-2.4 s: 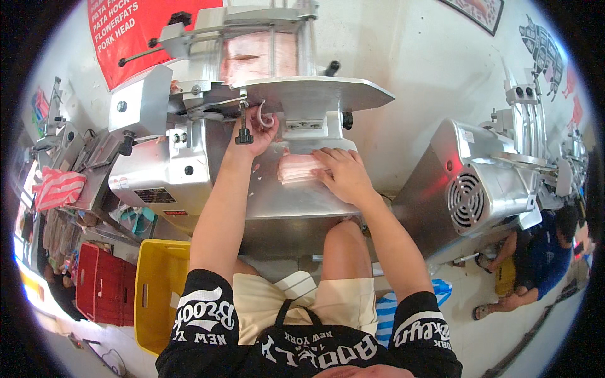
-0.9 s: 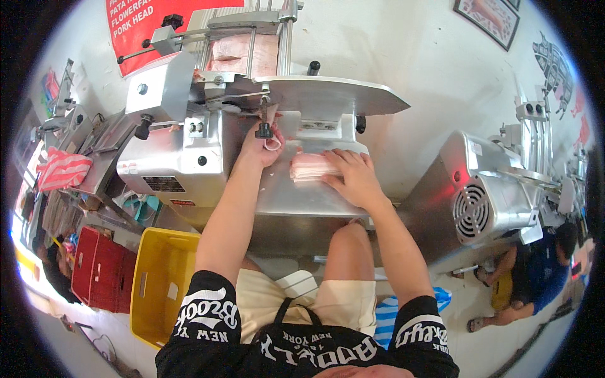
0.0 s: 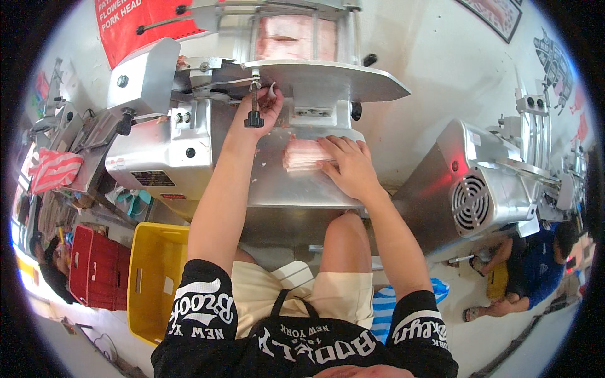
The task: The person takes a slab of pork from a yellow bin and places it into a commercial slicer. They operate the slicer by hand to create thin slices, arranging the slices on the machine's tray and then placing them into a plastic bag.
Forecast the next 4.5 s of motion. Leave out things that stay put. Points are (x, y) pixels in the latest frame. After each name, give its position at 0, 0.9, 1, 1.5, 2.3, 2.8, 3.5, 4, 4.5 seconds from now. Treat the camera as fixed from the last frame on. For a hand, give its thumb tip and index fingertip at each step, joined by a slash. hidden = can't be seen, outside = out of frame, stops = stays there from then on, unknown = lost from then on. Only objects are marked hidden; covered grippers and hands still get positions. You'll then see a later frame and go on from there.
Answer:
left hand: (259, 88)/(265, 89) (294, 136)/(291, 132) (285, 126)/(283, 126) (262, 97)/(272, 102) (278, 114)/(280, 111) (253, 100)/(266, 101) (279, 114)/(280, 111) (264, 97)/(269, 102) (331, 129)/(330, 121)
right hand: (322, 164)/(324, 140) (356, 141)/(361, 126) (347, 143)/(350, 128) (329, 153)/(329, 141) (337, 149)/(339, 135) (326, 163)/(328, 138) (337, 150)/(338, 132) (325, 163)/(328, 137) (352, 128)/(356, 114)

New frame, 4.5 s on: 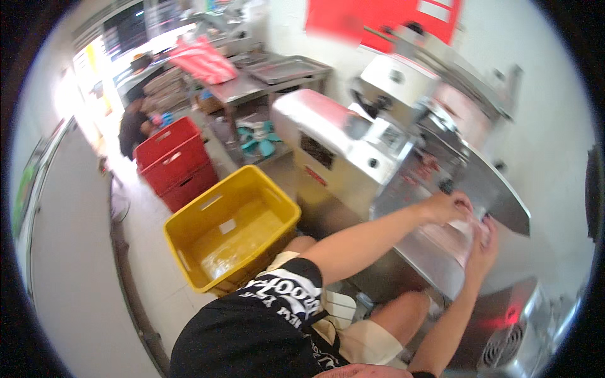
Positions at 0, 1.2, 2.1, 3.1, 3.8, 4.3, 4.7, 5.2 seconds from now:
left hand: (465, 222)/(466, 215) (461, 219)/(460, 215) (412, 154)/(422, 160) (435, 159)/(437, 161) (436, 193)/(444, 186) (409, 133)/(416, 140) (413, 149)/(422, 156) (423, 186)/(426, 180)
right hand: (476, 231)/(484, 222) (466, 222)/(470, 212) (438, 240)/(450, 221) (442, 238)/(454, 220) (463, 228)/(470, 222) (431, 227)/(446, 215) (438, 222)/(453, 210) (462, 231)/(472, 225)

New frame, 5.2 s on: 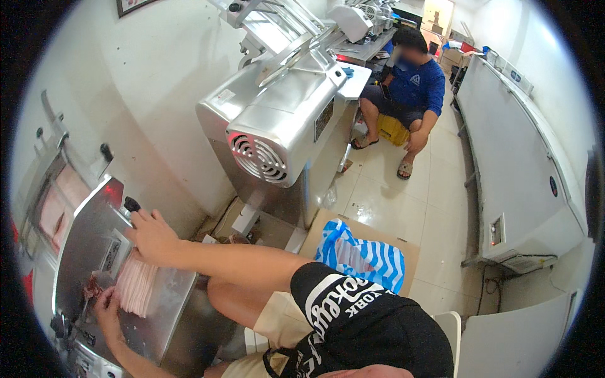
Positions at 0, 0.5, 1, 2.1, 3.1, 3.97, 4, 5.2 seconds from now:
left hand: (111, 292)/(107, 284) (86, 287)/(90, 275) (110, 277)/(108, 267) (106, 285)/(103, 275) (90, 287)/(94, 284) (82, 283)/(82, 279) (82, 284)/(82, 279) (75, 290)/(79, 280)
right hand: (135, 254)/(127, 239) (141, 294)/(125, 281) (112, 266)/(106, 254) (124, 273)/(108, 251) (143, 282)/(124, 267) (145, 286)/(123, 273) (145, 287)/(122, 274) (133, 288)/(125, 275)

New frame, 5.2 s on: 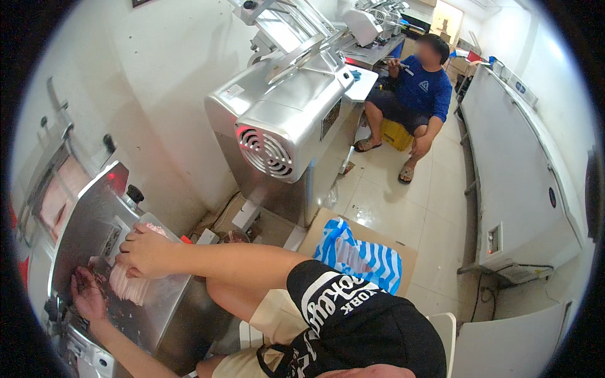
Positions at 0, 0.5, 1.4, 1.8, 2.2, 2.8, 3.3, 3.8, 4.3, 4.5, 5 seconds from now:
left hand: (73, 275)/(77, 265) (84, 287)/(85, 275) (74, 275)/(78, 264) (85, 288)/(87, 273) (107, 284)/(102, 275) (82, 275)/(87, 264) (99, 272)/(98, 261) (75, 275)/(76, 266) (84, 282)/(86, 270) (101, 269)/(98, 256) (79, 270)/(79, 264)
right hand: (132, 275)/(125, 261) (130, 276)/(119, 258) (130, 282)/(118, 265) (116, 280)/(105, 257) (127, 248)/(123, 234) (132, 279)/(118, 263) (109, 260)/(106, 249) (131, 279)/(119, 261) (120, 276)/(105, 251) (109, 268)/(100, 249) (134, 275)/(116, 257)

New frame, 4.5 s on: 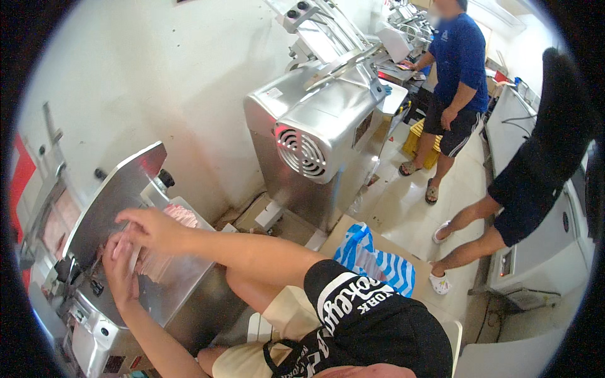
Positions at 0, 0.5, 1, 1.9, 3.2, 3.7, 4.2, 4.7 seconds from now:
stack of thin pork slices: (161, 259) (161, 259) (161, 259) (161, 259) (161, 259) (161, 259) (171, 240) (354, 227)
left hand: (124, 240)/(123, 228) (97, 241)/(98, 235) (105, 251)/(106, 244) (102, 237)/(105, 235) (104, 229)/(107, 227) (133, 237)/(130, 224) (148, 228)/(144, 232) (324, 258)/(320, 223)
right hand: (134, 240)/(127, 221) (157, 251)/(142, 232) (153, 245)/(139, 224) (158, 246)/(144, 230) (230, 210)/(224, 209) (216, 231)/(215, 225) (215, 217)/(213, 213) (353, 225)/(356, 199)

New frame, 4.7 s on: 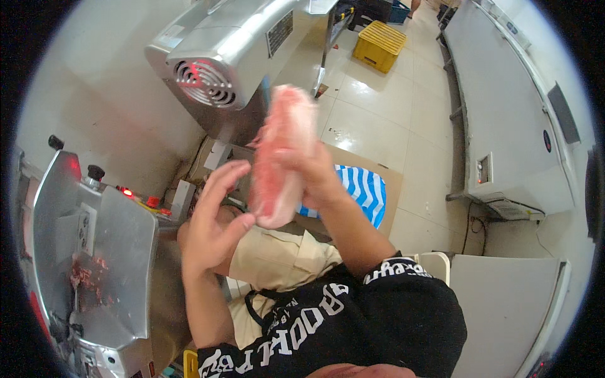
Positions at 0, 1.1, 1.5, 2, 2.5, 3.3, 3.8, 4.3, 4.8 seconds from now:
stack of thin pork slices: (283, 156) (327, 188) hidden hidden hidden hidden hidden (345, 182) (340, 186)
blue and white striped plastic bag: (354, 194) (323, 173) (315, 178) (310, 176) (308, 181) stops
left hand: (251, 209)/(236, 165) (297, 183)/(304, 145) (297, 186)/(306, 146) (296, 181)/(303, 144) (300, 184)/(307, 147) stops
right hand: (273, 157)/(278, 119) (333, 185)/(342, 190) unknown

